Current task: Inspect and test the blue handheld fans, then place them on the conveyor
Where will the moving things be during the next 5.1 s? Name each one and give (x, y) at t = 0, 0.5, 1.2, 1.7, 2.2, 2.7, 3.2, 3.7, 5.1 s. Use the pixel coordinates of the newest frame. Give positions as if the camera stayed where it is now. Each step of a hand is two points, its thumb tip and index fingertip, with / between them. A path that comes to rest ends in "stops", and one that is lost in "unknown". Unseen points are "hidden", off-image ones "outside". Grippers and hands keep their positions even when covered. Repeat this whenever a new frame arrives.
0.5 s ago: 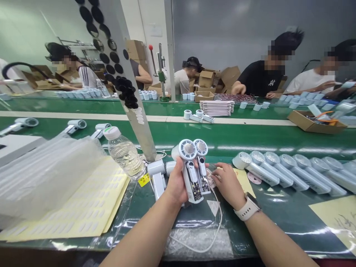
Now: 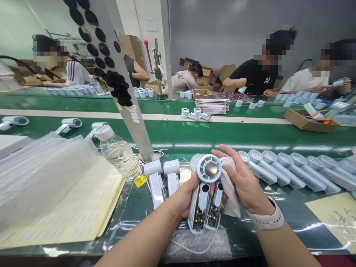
light blue handheld fan: (203, 189) (205, 191) (210, 201) (209, 205) (207, 194) (203, 182) (209, 177) (207, 178) (216, 178)
light blue handheld fan: (216, 200) (224, 192) (230, 210) (229, 214) (224, 203) (214, 164) (234, 185) (241, 185) (247, 188)
white wiping cloth: (230, 189) (245, 168) (237, 171) (232, 182) (222, 149) (220, 160) (218, 168) (216, 176) (216, 176)
left hand: (193, 171)/(211, 197) (196, 170)/(213, 199) (202, 178)/(217, 212) (206, 183)/(224, 210) (198, 172)/(213, 204) (201, 180)/(213, 175) (208, 173)/(218, 168) (215, 184)/(212, 174) (216, 175)/(208, 163)
right hand: (221, 164)/(218, 150) (246, 147)/(234, 151) (231, 158)/(201, 162) (225, 198)/(204, 178) (217, 143)/(210, 155) (222, 175)/(210, 168) (241, 200)/(227, 181) (247, 179)/(228, 179) (252, 184)/(235, 184)

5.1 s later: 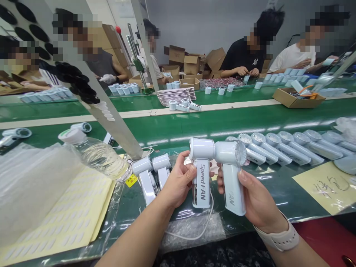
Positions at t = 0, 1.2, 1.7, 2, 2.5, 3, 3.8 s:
light blue handheld fan: (201, 169) (203, 197) (155, 197) (155, 224) hidden (235, 265) (229, 238)
light blue handheld fan: (233, 174) (247, 195) outside outside outside (294, 264) (259, 235)
left hand: (199, 167)/(195, 155) (206, 193)/(207, 181) (189, 204)/(182, 192) unknown
right hand: (236, 170)/(222, 172) (245, 210)/(244, 188) (299, 202)/(298, 189) unknown

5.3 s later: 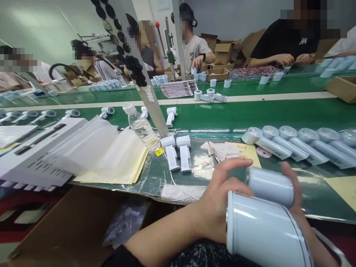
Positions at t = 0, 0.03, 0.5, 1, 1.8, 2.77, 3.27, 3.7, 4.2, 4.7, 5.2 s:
light blue handheld fan: (266, 234) (269, 234) (272, 237) (275, 240) (275, 239) (273, 234) (248, 222) (187, 178) (156, 191) (153, 184) (150, 180)
light blue handheld fan: hidden hidden hidden hidden (282, 200) (276, 195) (256, 184) (354, 179) hidden hidden hidden
clear plastic bottle with white cap: (142, 128) (142, 128) (142, 128) (142, 128) (142, 128) (142, 128) (142, 128) (142, 128) (142, 128) (167, 149) (203, 179)
left hand: (262, 226)/(254, 200) (266, 232)/(258, 201) (260, 238)/(255, 175) (264, 218)/(261, 217) (264, 223)/(272, 200) (263, 216)/(273, 196) (250, 212)/(247, 200) (203, 188)/(207, 187) (167, 197)/(169, 189) (154, 178)/(161, 178) (148, 176)/(159, 174)

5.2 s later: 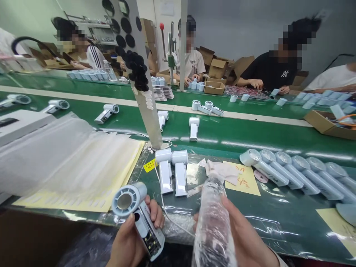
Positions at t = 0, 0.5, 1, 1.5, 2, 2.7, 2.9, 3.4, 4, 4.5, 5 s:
light blue handheld fan: (138, 217) (142, 217) (147, 229) (149, 222) (180, 218) (217, 223) (218, 234) (216, 231) (211, 229) (213, 231) (216, 230)
white wiping cloth: (221, 171) (221, 171) (221, 171) (221, 171) (214, 171) (253, 213) (255, 254) outside outside outside outside
clear plastic bottle with white cap: (214, 222) (246, 243) (185, 184) (132, 143) stops
left hand: (136, 211)/(150, 205) (141, 208)/(151, 203) (138, 248)/(160, 225) (135, 237)/(164, 222) (184, 228)/(180, 208) (235, 242)/(221, 215) (245, 256)/(230, 234) (247, 261)/(231, 237) (245, 260)/(224, 230) (248, 263)/(226, 230) (234, 251)/(223, 220)
right hand: (218, 193)/(202, 209) (240, 206)/(227, 225) (184, 172)/(182, 165) (123, 156)/(137, 139) (224, 166)/(223, 169) (256, 199)/(250, 201) (255, 242)/(254, 235) (251, 252)/(231, 213) (241, 250)/(222, 209) (242, 239)/(219, 207) (245, 222)/(220, 207)

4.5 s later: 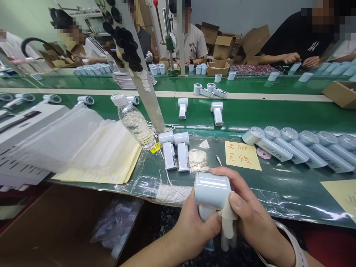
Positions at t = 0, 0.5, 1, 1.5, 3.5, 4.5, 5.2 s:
light blue handheld fan: (211, 198) (214, 198) (213, 198) (215, 202) hidden outside outside
light blue handheld fan: (217, 112) (217, 112) (217, 112) (217, 112) (226, 108) (203, 138) (197, 128)
light blue handheld fan: (183, 108) (183, 108) (183, 108) (183, 108) (183, 108) (210, 134) (213, 121)
white wiping cloth: (228, 221) (235, 216) (231, 208) (227, 161) (229, 147) stops
white charging cable: (172, 188) (172, 188) (172, 188) (172, 188) (172, 188) (207, 203) (211, 219)
left hand: (235, 214)/(220, 194) (226, 209)/(218, 188) (223, 208)/(216, 189) (232, 215)/(220, 198) (218, 152)/(219, 146) (198, 127)/(214, 137) (184, 124)/(203, 135)
right hand: (229, 195)/(211, 174) (233, 183)/(213, 174) (231, 180)/(213, 176) (227, 135)/(219, 147) (215, 113)/(217, 110) (229, 147)/(226, 156) (214, 173)/(220, 175)

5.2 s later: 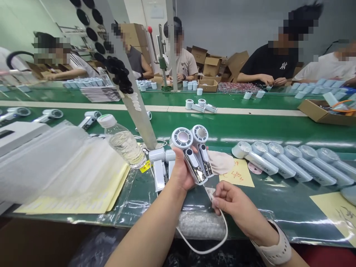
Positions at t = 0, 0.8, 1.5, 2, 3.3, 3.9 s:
light blue handheld fan: (188, 153) (188, 160) (185, 161) (204, 149) (212, 160) (218, 161)
light blue handheld fan: (202, 148) (203, 152) (205, 152) (255, 172) (245, 182) (249, 183)
white charging cable: (209, 251) (205, 251) (209, 243) (207, 214) stops
left hand: (175, 147)/(195, 155) (172, 153)/(195, 160) (169, 155)/(197, 156) (203, 150)/(209, 154) (222, 170)/(217, 160) (228, 174)/(222, 164)
right hand: (208, 196)/(215, 197) (208, 192)/(205, 204) (218, 188)/(218, 204) (239, 184)/(239, 176) (244, 185)/(234, 183) (248, 187)/(236, 185)

